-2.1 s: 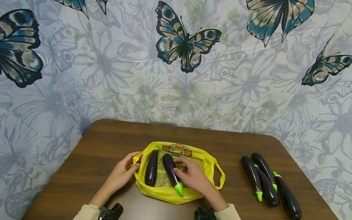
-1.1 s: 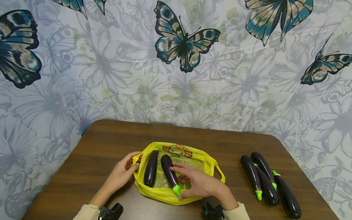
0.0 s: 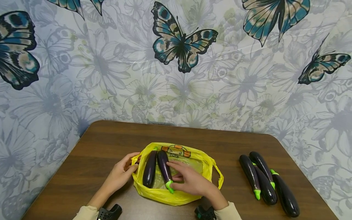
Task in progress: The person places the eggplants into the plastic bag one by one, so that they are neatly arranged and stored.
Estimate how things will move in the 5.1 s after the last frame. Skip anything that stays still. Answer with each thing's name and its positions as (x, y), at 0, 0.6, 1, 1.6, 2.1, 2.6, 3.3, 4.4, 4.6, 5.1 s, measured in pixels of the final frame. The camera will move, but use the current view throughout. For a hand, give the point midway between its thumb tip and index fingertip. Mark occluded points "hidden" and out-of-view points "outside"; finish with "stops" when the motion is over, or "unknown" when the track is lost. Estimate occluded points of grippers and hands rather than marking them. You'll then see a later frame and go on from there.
purple eggplant with green stem: (165, 170) (163, 169) (162, 169) (160, 168) stops
right hand: (166, 175) (165, 174) (164, 174) (161, 173) (159, 170) (159, 171) (159, 170) (160, 170) stops

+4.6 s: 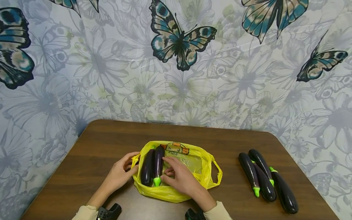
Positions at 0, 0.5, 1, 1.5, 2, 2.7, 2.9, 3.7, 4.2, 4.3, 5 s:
right hand: (160, 168) (161, 168) (163, 169) (167, 170) (175, 170) (191, 169) (196, 169) (202, 168) (209, 166) (210, 166) (219, 166)

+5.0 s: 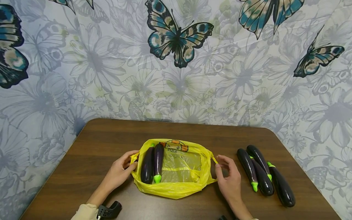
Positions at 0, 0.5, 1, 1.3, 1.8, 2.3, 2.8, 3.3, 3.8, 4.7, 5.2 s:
purple eggplant with green stem: (247, 168) (247, 168) (247, 168) (247, 168) (247, 168) (246, 167) (247, 166) (246, 166) (247, 166) (242, 165) (239, 164)
right hand: (218, 162) (223, 162) (228, 161) (231, 161) (238, 160) (243, 160) (246, 160) (246, 161) (246, 162) (243, 163) (241, 163)

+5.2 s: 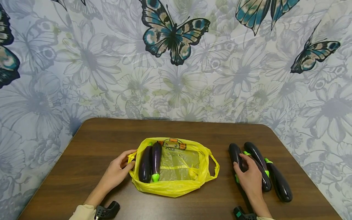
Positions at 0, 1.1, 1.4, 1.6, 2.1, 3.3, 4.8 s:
purple eggplant with green stem: (237, 161) (235, 161) (235, 162) (235, 162) (233, 160) (228, 158) (222, 157)
right hand: (239, 160) (238, 160) (238, 160) (238, 160) (236, 159) (231, 157) (225, 158)

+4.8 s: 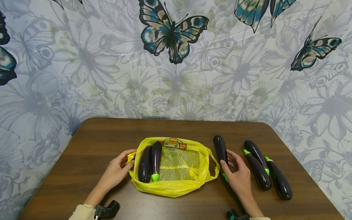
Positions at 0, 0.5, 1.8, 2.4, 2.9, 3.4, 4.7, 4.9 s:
purple eggplant with green stem: (222, 156) (221, 156) (218, 157) (215, 158) (212, 159) (209, 160) (207, 162) (206, 161)
right hand: (225, 157) (225, 157) (221, 158) (218, 159) (215, 160) (213, 161) (210, 162) (209, 162)

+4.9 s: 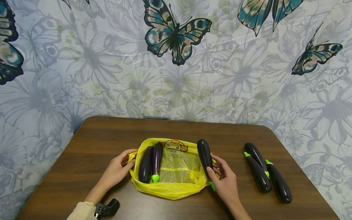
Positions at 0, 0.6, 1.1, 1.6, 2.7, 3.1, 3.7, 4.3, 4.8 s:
purple eggplant with green stem: (206, 162) (200, 161) (194, 160) (189, 158) (177, 158) (174, 160) (170, 165) (165, 165) (165, 163)
right hand: (209, 163) (203, 162) (196, 160) (192, 159) (179, 157) (176, 159) (172, 162) (169, 167) (166, 168)

